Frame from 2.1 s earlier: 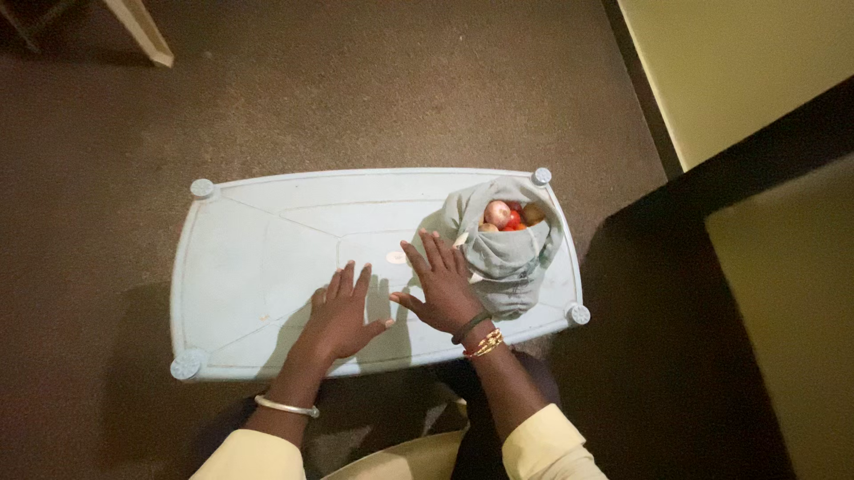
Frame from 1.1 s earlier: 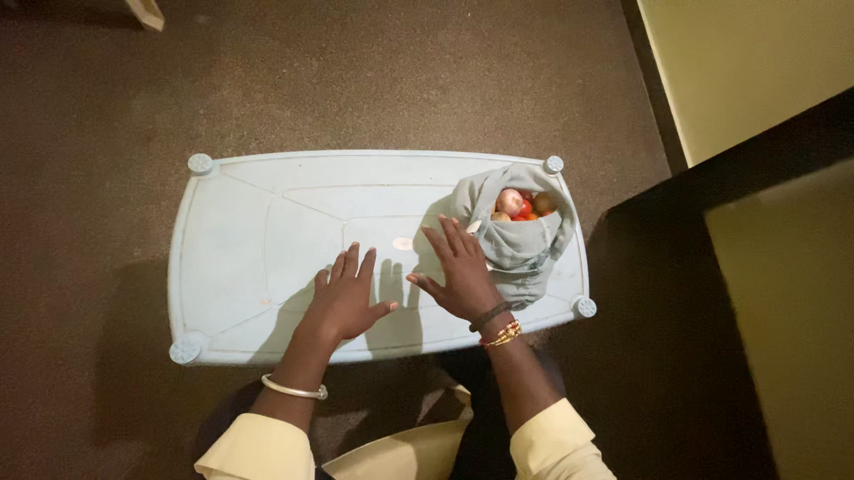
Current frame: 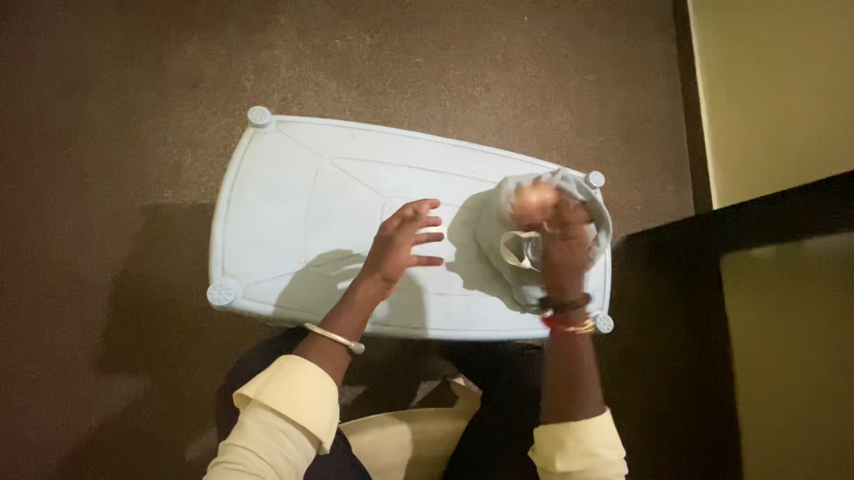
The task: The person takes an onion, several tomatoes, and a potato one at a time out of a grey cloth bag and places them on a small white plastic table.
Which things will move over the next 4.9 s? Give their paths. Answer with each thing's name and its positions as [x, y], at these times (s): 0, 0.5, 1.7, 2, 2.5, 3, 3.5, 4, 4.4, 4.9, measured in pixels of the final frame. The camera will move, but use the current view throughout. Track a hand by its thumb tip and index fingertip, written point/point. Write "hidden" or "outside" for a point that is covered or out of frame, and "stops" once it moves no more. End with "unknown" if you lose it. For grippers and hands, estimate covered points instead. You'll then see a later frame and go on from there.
pinkish-brown onion: [532, 204] [453, 258] [469, 262] [463, 263] [457, 251] [444, 249] [440, 256] [442, 259] [455, 248] [454, 243]
left hand: [422, 211]/[434, 208] [458, 262]/[457, 240] [481, 282]/[464, 253] [462, 246]/[453, 258] [459, 240]/[454, 238] [434, 222]/[448, 245] [441, 227]/[442, 264] [445, 232]/[432, 264] [447, 234]/[449, 243] [442, 232]/[449, 242]
right hand: [538, 215]/[540, 203] [485, 252]/[453, 247] [486, 249]/[453, 271] [479, 244]/[448, 277] [475, 242]/[449, 258] [439, 273]/[444, 234] [436, 280]/[444, 239] [432, 282]/[439, 239] [447, 267]/[454, 230] [444, 271]/[456, 227]

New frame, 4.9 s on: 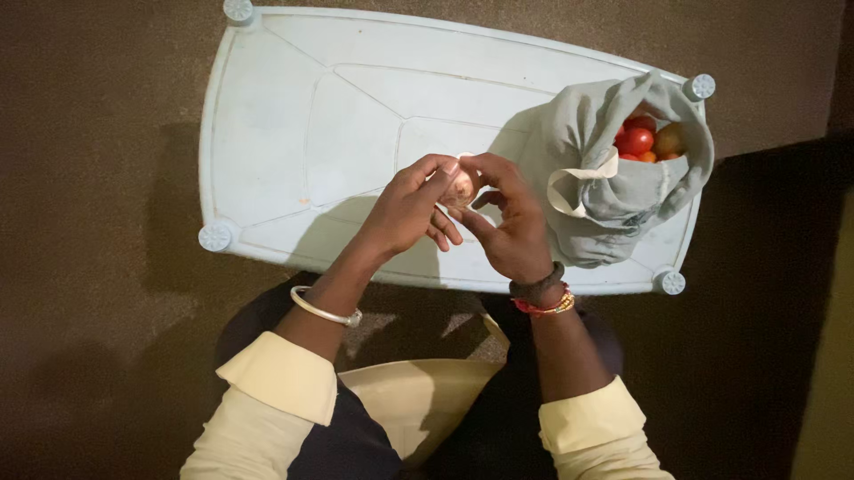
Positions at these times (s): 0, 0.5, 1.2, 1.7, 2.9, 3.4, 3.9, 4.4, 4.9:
pinkish-brown onion: [459, 185] [471, 182] [446, 199] [456, 191] [394, 138] [450, 158] [490, 190] [474, 203] [469, 192]
left hand: [448, 166]/[462, 175] [472, 195]/[484, 153] [454, 166]/[465, 196] [465, 184]/[477, 160] [416, 131]/[417, 136] [432, 148]/[435, 125] [438, 146]/[444, 129] [479, 207]/[491, 189] [479, 197]/[494, 176]
right hand: [451, 217]/[465, 160] [506, 172]/[492, 147] [504, 169]/[455, 192] [504, 169]/[461, 172] [507, 177]/[472, 181] [532, 174]/[468, 177] [528, 164]/[478, 164] [513, 168]/[463, 177] [530, 168]/[483, 168]

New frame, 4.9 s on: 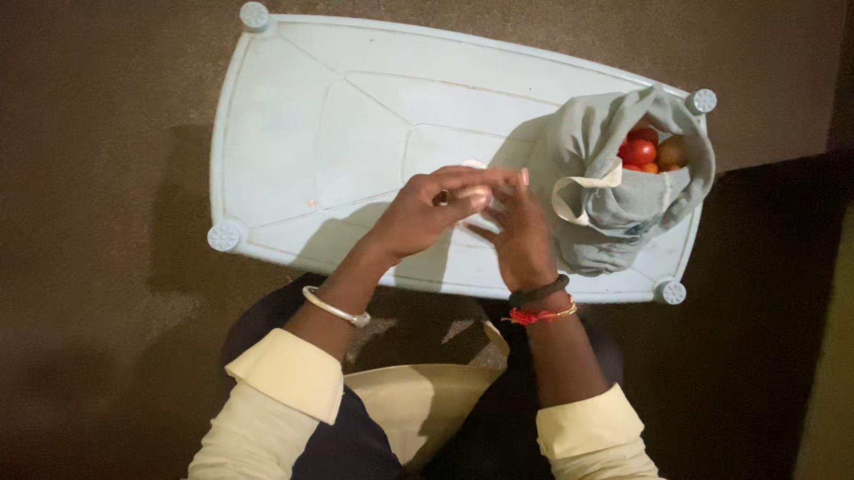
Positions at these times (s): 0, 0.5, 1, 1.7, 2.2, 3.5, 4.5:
pinkish-brown onion: [472, 197] [454, 199] [501, 214] [466, 193] [451, 195] [481, 170] [496, 186]
left hand: [483, 202]/[496, 182] [463, 176]/[476, 182] [465, 178]/[471, 162] [487, 207]/[488, 165] [452, 167]/[463, 181] [468, 182]/[470, 166] [475, 196]/[471, 145]
right hand: [532, 176]/[485, 175] [524, 168]/[488, 162] [521, 184]/[489, 192] [503, 177]/[490, 179] [478, 184]/[465, 171] [474, 195]/[504, 149] [536, 173]/[478, 181]

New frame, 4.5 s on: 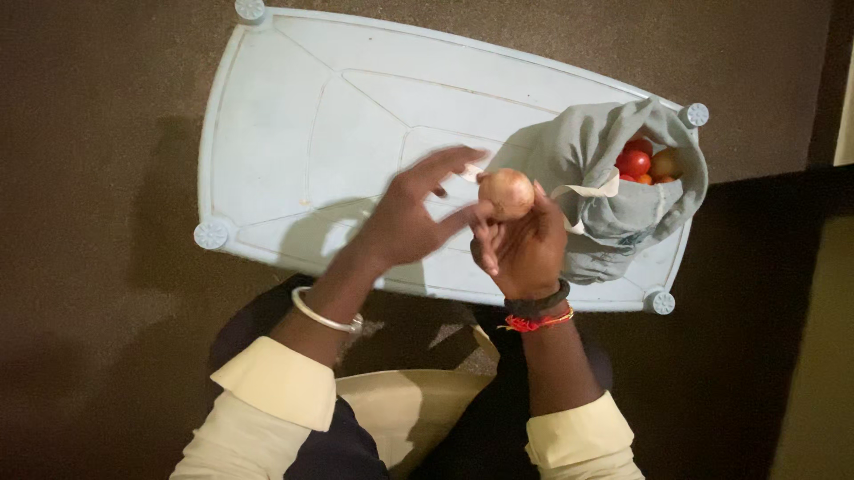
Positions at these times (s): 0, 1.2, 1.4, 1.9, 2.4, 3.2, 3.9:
pinkish-brown onion: [506, 195] [256, 59] [236, 61] [245, 68] [253, 55] [274, 49] [274, 49]
small red tomato: [634, 163] [634, 163] [634, 163] [634, 163] [683, 160] [430, 196] [506, 209]
left hand: [483, 204]/[480, 152] [269, 81]/[257, 50] [252, 73]/[206, 35] [251, 86]/[233, 38] [287, 80]/[238, 19] [427, 161]/[449, 170] [490, 194]/[504, 186]
right hand: [543, 182]/[485, 189] [664, 171]/[670, 161] [643, 178]/[662, 151] [646, 176]/[650, 156] [663, 157]/[697, 153] [514, 212]/[503, 190] [531, 182]/[475, 185]

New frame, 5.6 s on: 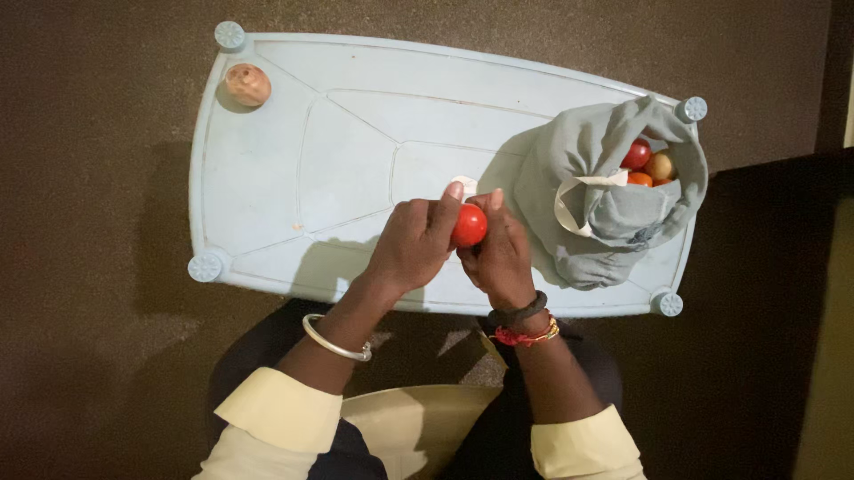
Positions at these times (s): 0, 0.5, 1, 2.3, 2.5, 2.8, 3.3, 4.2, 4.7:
small red tomato: [467, 225] [458, 214] [459, 213] [470, 231] [475, 228] [468, 214] [463, 215] [448, 205] [203, 114]
left hand: [456, 189]/[449, 247] [447, 180]/[438, 238] [447, 187]/[454, 225] [499, 235]/[501, 210] [500, 242]/[503, 204] [478, 241]/[484, 185] [480, 234]/[460, 221] [456, 223]/[471, 187] [241, 115]/[201, 91]
right hand: [502, 194]/[458, 215] [474, 205]/[458, 197] [449, 238]/[463, 189] [524, 199]/[464, 206] [517, 190]/[474, 227] [499, 196]/[474, 206] [491, 195]/[475, 237] [487, 202]/[486, 164] [479, 210]/[458, 197]

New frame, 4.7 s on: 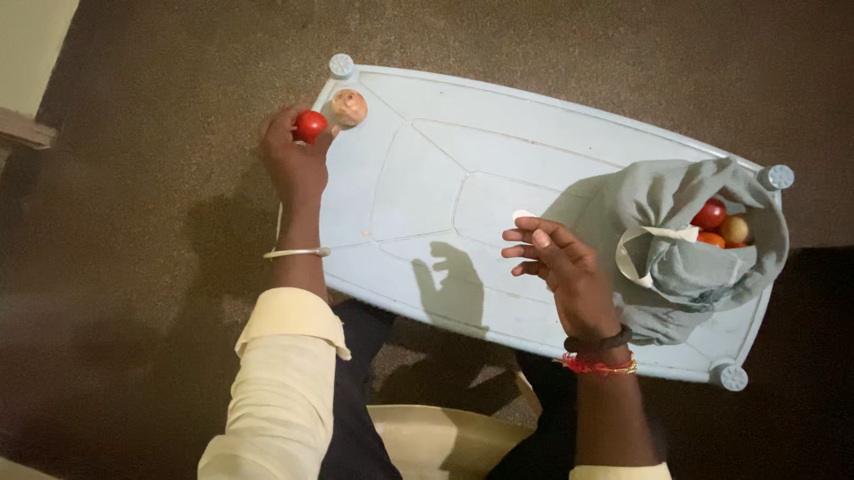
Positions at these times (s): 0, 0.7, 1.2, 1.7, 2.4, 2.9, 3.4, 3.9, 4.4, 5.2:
small red tomato: [311, 127] [323, 140] stops
larger red tomato: [709, 213] [709, 213] [707, 213] [715, 206] [520, 234] [511, 257] [532, 244] [527, 260] [522, 252] [534, 264]
left hand: [335, 131]/[308, 109] [331, 160]/[303, 124] [343, 171]/[308, 140] [458, 204]/[435, 178] [524, 200]/[533, 231] [517, 211]/[515, 248] [539, 240]/[535, 211] [535, 229]/[544, 228] [556, 270]/[511, 249] [562, 286]/[511, 256]
right hand: [540, 235]/[519, 222] [772, 233]/[769, 229] [696, 216]/[711, 204] [709, 206]/[698, 209] [560, 257]/[547, 238] [549, 233]/[509, 216] [574, 228]/[515, 232] [565, 229]/[509, 267] [567, 231]/[512, 269] [567, 230]/[518, 269]

